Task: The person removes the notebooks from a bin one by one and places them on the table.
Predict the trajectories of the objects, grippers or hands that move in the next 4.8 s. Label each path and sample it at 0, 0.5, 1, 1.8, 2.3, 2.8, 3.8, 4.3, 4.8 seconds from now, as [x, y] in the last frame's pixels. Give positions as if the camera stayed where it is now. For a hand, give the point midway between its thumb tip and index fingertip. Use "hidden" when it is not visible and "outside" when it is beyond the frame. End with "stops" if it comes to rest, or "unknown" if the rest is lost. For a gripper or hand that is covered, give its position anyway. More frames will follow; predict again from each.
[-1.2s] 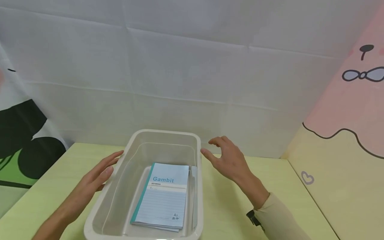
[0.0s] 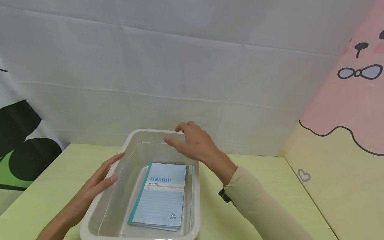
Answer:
right hand: [166, 135] [155, 130] [146, 124] [141, 153] [144, 161] [143, 172] [141, 181] [142, 179] unknown

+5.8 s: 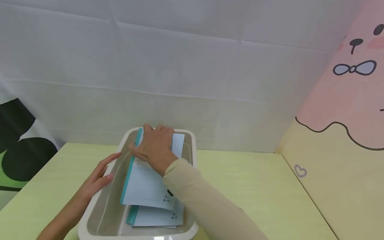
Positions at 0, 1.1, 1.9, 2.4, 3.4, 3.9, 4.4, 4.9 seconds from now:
light blue Gambit notebook: [154, 168] [197, 154] [254, 176] [261, 181] [266, 183] stops
right hand: [137, 138] [186, 120] [231, 144] [238, 154] [241, 158] [233, 145] [220, 136] [207, 132]

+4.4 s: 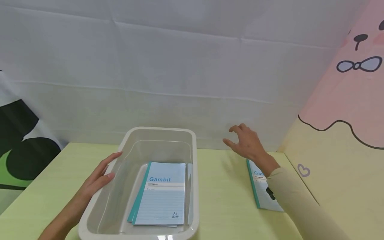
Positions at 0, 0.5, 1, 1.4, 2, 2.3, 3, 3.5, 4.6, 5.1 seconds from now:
right hand: [222, 136] [207, 133] [194, 130] [184, 128] [166, 125] [154, 121] [142, 119] [143, 135] [148, 164] [142, 169]

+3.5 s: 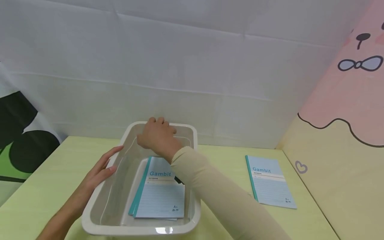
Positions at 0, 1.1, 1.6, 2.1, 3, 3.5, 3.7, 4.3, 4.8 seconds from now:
light blue Gambit notebook: [161, 187] [160, 188] [160, 189] [160, 183] [160, 170] [157, 165] [161, 161] [177, 144] [206, 153]
right hand: [144, 130] [148, 159] [142, 164] unknown

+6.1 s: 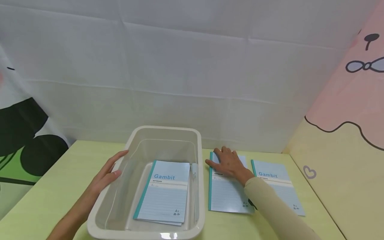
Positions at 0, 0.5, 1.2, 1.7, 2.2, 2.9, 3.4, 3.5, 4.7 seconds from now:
right hand: [205, 157] [206, 152] [201, 130] [180, 124] [162, 124] [143, 124] [144, 135] [145, 139] [147, 168]

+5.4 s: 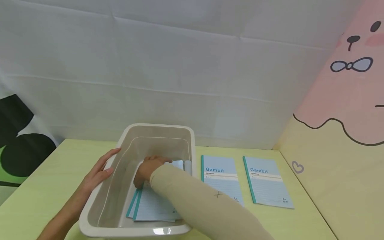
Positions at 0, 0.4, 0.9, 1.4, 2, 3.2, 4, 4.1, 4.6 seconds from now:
light blue Gambit notebook: [160, 190] [160, 191] [160, 192] [158, 185] [156, 176] [158, 158] [196, 159] [204, 161] [238, 177]
right hand: [138, 174] [138, 172] [138, 170] [135, 162] [135, 152] [145, 126] [180, 123] [186, 126] [215, 141]

